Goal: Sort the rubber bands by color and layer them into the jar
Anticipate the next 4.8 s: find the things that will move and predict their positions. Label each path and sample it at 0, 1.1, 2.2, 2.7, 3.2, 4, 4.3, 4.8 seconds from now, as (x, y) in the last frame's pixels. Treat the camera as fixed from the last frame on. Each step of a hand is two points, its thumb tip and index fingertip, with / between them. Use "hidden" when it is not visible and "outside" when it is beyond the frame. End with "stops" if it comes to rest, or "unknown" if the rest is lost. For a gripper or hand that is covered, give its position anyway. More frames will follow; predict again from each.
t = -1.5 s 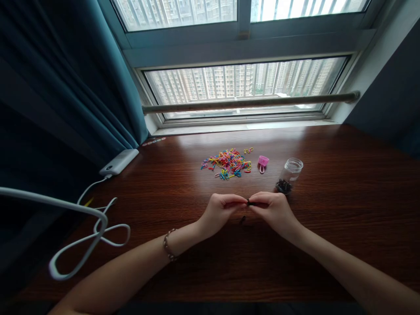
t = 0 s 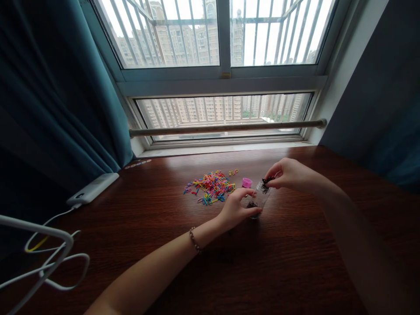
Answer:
clear plastic jar: (259, 199) (248, 196) (264, 204) (262, 207) (252, 218) (249, 223) (254, 213) (279, 189)
black rubber band: (220, 256) (220, 256) (229, 259) (229, 235) (229, 210) (233, 222) hidden hidden
left hand: (262, 211)/(257, 195) (247, 210)/(247, 190) (227, 268)/(227, 257) (226, 256)/(228, 256) (229, 213)/(230, 208) (234, 221)/(237, 213) (231, 214)/(233, 212) (229, 215)/(232, 216)
right hand: (268, 185)/(264, 184) (248, 202)/(243, 184) (264, 200)/(264, 188) (259, 208)/(261, 193) (247, 227)/(244, 210) (245, 231)/(239, 214) (249, 220)/(248, 203) (276, 185)/(282, 178)

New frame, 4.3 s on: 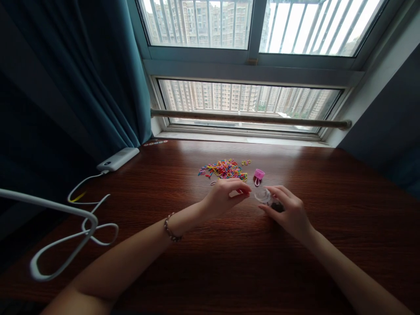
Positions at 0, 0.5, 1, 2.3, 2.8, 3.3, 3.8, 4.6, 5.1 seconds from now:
clear plastic jar: (269, 199) (295, 182) (291, 183) (290, 178) stops
blue rubber band: hidden hidden hidden hidden hidden hidden (234, 179) (232, 198) (232, 198)
left hand: (249, 196)/(250, 195) (243, 198)/(245, 200) (244, 203)/(246, 206) (213, 173)/(214, 175) (213, 175)/(214, 176) (214, 176)/(214, 176) (219, 186)/(221, 185) (219, 188)/(220, 187) (216, 185)/(218, 183)
right hand: (263, 205)/(264, 190) (293, 177)/(298, 172) (289, 179)/(295, 172) unknown

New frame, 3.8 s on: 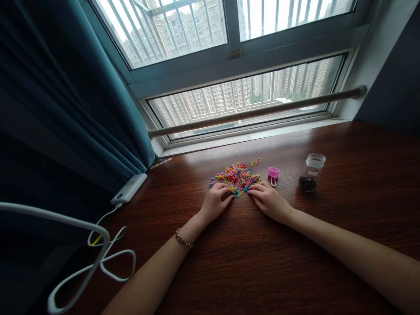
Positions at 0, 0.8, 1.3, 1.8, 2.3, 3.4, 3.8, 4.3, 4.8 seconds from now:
blue rubber band: (247, 190) (249, 220) stops
blue rubber band: hidden hidden (230, 192) (231, 192) (227, 190) (252, 214) (251, 216) stops
blue rubber band: hidden hidden hidden hidden hidden hidden (255, 187) (249, 205) (239, 233)
left hand: (233, 196)/(235, 194) (233, 198)/(234, 196) (229, 195)/(231, 192) (228, 191)/(229, 193) (226, 190)/(227, 190) (250, 218)/(254, 219) (251, 221)/(255, 221) (209, 185)/(207, 185) (209, 184)/(209, 185)
right hand: (254, 196)/(246, 195) (254, 191)/(249, 199) (246, 212)/(238, 201) (254, 192)/(252, 190) (257, 187)/(259, 186) (258, 184)/(256, 186) (256, 186)/(254, 190) (251, 206)/(249, 208) (254, 190)/(252, 197)

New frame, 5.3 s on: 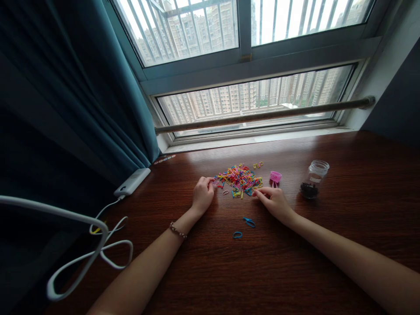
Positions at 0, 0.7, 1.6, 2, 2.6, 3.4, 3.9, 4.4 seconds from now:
blue rubber band: (250, 192) (249, 193) (244, 227) (244, 227) (244, 227) hidden hidden hidden
left hand: (211, 183)/(215, 181) (219, 184)/(220, 184) (234, 197)/(237, 194) (232, 196)/(234, 198) (226, 193)/(229, 190) (244, 214)/(246, 213) (220, 187)/(222, 186) (221, 189)/(225, 188)
right hand: (257, 191)/(253, 196) (254, 197)/(249, 197) (259, 191)/(258, 192) (261, 187)/(258, 187) (250, 215)/(244, 218) (257, 194)/(254, 194) (260, 189)/(258, 189) (263, 186)/(264, 186)

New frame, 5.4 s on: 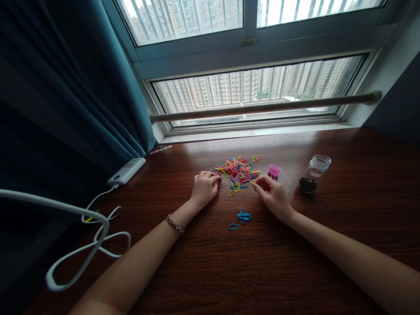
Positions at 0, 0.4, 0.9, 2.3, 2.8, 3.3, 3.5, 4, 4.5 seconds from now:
blue rubber band: hidden hidden hidden hidden (229, 183) (235, 198) (234, 209) (230, 244) (230, 244)
left hand: (217, 182)/(222, 180) (218, 181)/(220, 180) (240, 208)/(245, 209) (228, 189)/(229, 191) (226, 186)/(232, 182) (236, 199)/(238, 199) (242, 217)/(246, 217) (225, 187)/(235, 182) (224, 188)/(233, 184)
right hand: (254, 185)/(254, 187) (245, 206)/(239, 202) (248, 192)/(243, 191) (254, 183)/(248, 176) (255, 183)/(250, 175) (254, 184)/(249, 181) (254, 184)/(248, 180) (259, 179)/(252, 176) (247, 210)/(242, 213)

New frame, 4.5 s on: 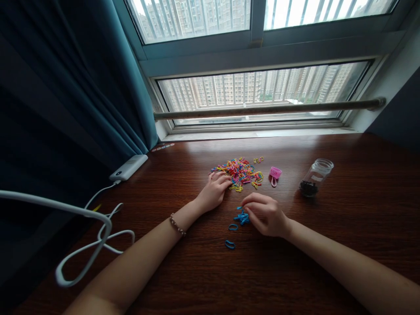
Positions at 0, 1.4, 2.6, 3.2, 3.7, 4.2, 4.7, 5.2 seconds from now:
left hand: (225, 188)/(235, 185) (226, 193)/(239, 190) (228, 189)/(234, 184) (242, 211)/(248, 211) (247, 223)/(249, 223) (227, 186)/(234, 182) (225, 187)/(233, 184) (224, 185)/(231, 184)
right hand: (248, 211)/(243, 213) (253, 183)/(246, 180) (263, 182)/(257, 179) (262, 184)/(256, 178) (266, 179)/(259, 177) (248, 206)/(238, 202) (251, 194)/(243, 187) (251, 188)/(247, 179)

